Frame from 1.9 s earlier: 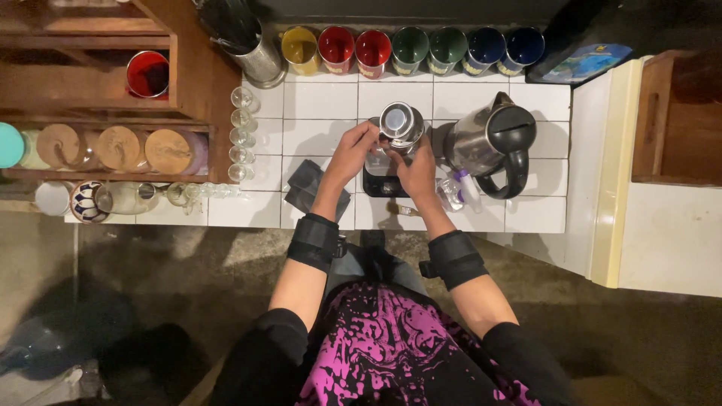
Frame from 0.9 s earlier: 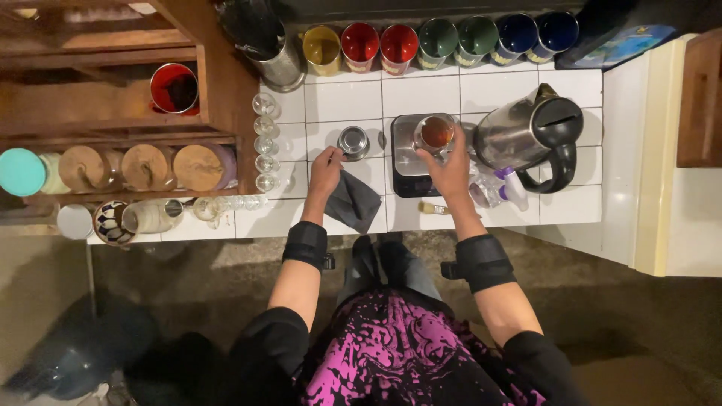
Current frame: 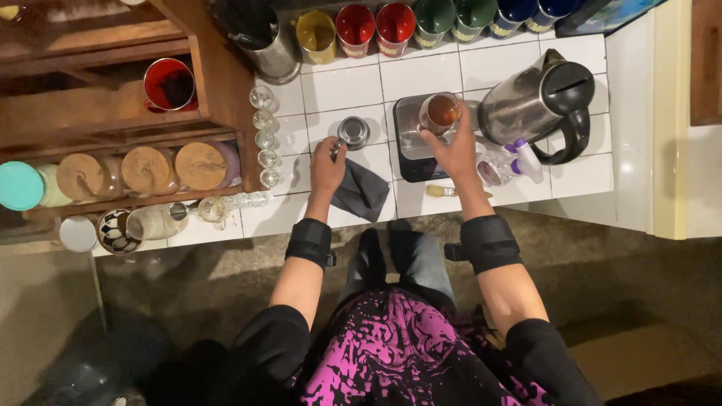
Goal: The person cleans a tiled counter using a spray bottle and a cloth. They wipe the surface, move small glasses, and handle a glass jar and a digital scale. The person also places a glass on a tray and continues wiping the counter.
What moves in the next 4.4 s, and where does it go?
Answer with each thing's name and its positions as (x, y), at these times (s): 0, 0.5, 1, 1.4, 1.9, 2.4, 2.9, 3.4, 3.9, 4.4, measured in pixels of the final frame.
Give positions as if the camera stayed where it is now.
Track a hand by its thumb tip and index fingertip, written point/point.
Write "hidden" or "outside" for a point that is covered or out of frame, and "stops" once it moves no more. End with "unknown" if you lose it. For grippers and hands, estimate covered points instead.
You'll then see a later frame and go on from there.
small steel drip filter: (353, 132) (340, 127) (326, 127) stops
glass of brown drink: (440, 114) (439, 115) (387, 115) (376, 105) stops
left hand: (344, 145)/(337, 139) (338, 147)/(333, 143) (332, 149)/(319, 140) (336, 153)/(312, 140) (334, 152)/(309, 147) (350, 152)/(345, 161) (407, 176)/(400, 165) (415, 188)/(399, 156) stops
right hand: (423, 131)/(459, 98) (421, 133)/(459, 100) (374, 135)/(403, 97) (362, 123)/(388, 86) (364, 128)/(396, 86) (408, 136)/(415, 120) (450, 166)/(456, 160) (442, 193)/(467, 160) (441, 207)/(464, 166) (496, 186)/(524, 177)

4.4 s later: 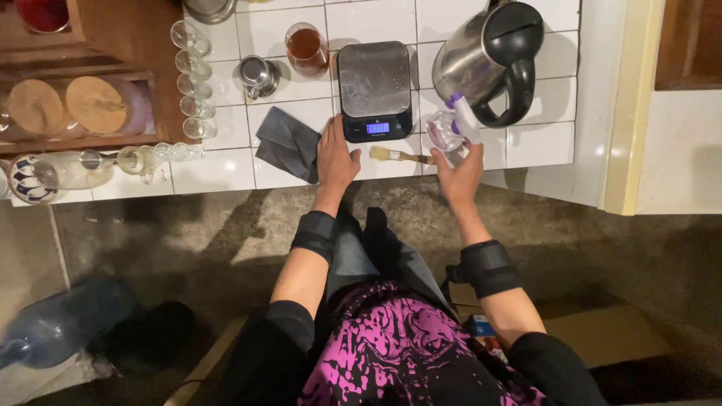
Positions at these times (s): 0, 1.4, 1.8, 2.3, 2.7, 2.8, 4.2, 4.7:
glass of brown drink: (307, 50) (307, 50) (307, 50) (307, 50) (305, 51) (304, 50) (374, 64) (376, 65)
clear spray bottle with purple trigger: (451, 127) (542, 131) stops
left hand: (357, 151)/(337, 115) (357, 153)/(336, 116) (353, 154)/(335, 117) (329, 113)/(300, 90) (327, 71)/(270, 32) (325, 70)/(270, 32) (387, 87)/(348, 42) (349, 125)/(332, 103)
right hand: (437, 149)/(467, 140) (503, 135)/(545, 127) (449, 165)/(460, 166) (393, 169)/(423, 120) (395, 178)/(424, 122) stops

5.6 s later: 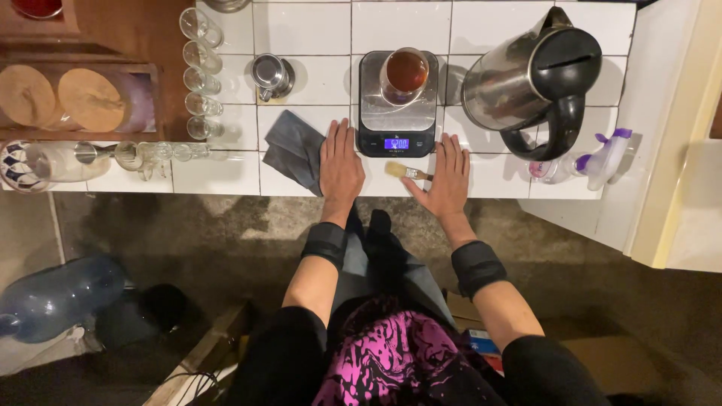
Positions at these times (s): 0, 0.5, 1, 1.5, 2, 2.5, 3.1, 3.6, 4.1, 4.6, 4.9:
glass of brown drink: (404, 76) (404, 76) (404, 76) (404, 76) (404, 76) (403, 72) (372, 90) (345, 109) (339, 117) (338, 121) (340, 128)
left hand: (353, 154)/(350, 128) (352, 154)/(350, 128) (352, 154)/(350, 127) (351, 154)/(350, 127) (372, 126)/(341, 98) (414, 99)/(371, 43) (389, 112)/(343, 69) (365, 132)/(316, 90) (359, 142)/(306, 96) (357, 148)/(308, 101) (359, 153)/(311, 106)
right hand: (403, 177)/(441, 142) (402, 178)/(440, 143) (403, 177)/(440, 142) (403, 177)/(440, 142) (402, 179)/(438, 142) (399, 181)/(439, 138) (399, 182)/(426, 138) stops

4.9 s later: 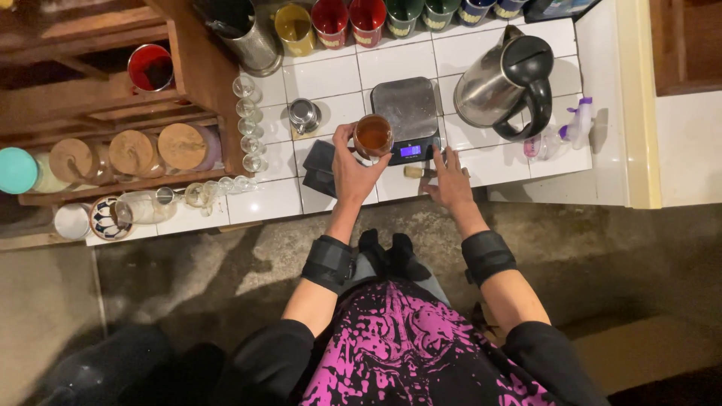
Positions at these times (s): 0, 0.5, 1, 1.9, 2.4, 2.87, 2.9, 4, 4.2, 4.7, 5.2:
glass of brown drink: (372, 136) (427, 152) (586, 179) outside outside outside outside outside outside outside hidden
left hand: (389, 154)/(350, 124) (440, 175)/(409, 131) (595, 205)/(583, 145) outside outside outside outside outside outside (637, 194)/(616, 204) (478, 305)/(473, 312)
right hand: (425, 189)/(436, 145) (470, 183)/(477, 171) (618, 203)/(625, 198) outside outside outside outside outside outside (698, 190)/(695, 177) (522, 257)/(515, 243)

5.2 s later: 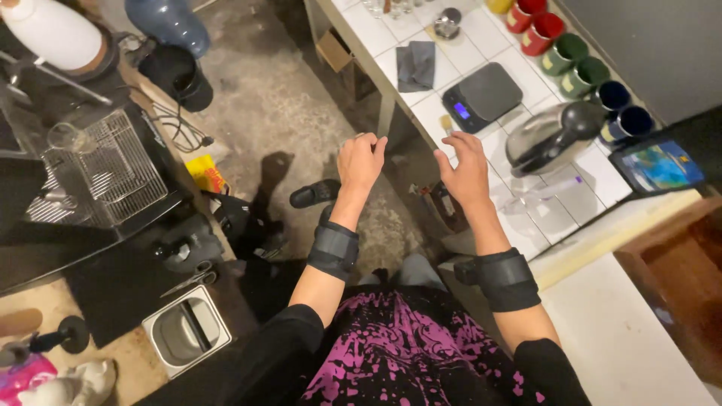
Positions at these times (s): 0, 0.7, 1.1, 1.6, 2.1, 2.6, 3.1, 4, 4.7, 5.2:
empty clear glass: hidden hidden hidden hidden outside outside outside outside (502, 46) (511, 64)
left hand: (385, 138)/(374, 146) (302, 14)/(294, 33) outside outside outside outside outside outside (494, 61)/(512, 27) (499, 80)/(522, 43)
right hand: (437, 153)/(445, 142) (362, 16)/(366, 4) outside outside outside outside outside outside (496, 91)/(505, 90) (501, 96)/(509, 98)

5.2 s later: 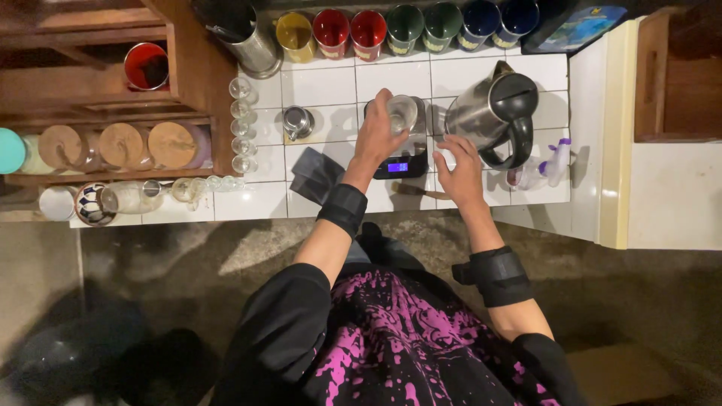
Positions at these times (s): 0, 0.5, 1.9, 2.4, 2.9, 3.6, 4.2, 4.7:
small steel drip filter: (298, 122) (298, 122) (320, 109) (397, 99) (405, 110) stops
left hand: (407, 133)/(388, 92) (338, 128)/(326, 122) (310, 131)/(309, 123) (377, 117)/(377, 108) (385, 121)/(385, 112) (325, 169)/(313, 156) (307, 172)/(301, 171) (286, 173)/(287, 179)
right hand: (436, 154)/(441, 147) (402, 157)/(404, 152) (387, 160)/(391, 158) (420, 147)/(423, 144) (432, 150)/(433, 147) (389, 177)/(389, 175) (341, 188)/(345, 180) (326, 189)/(333, 174)

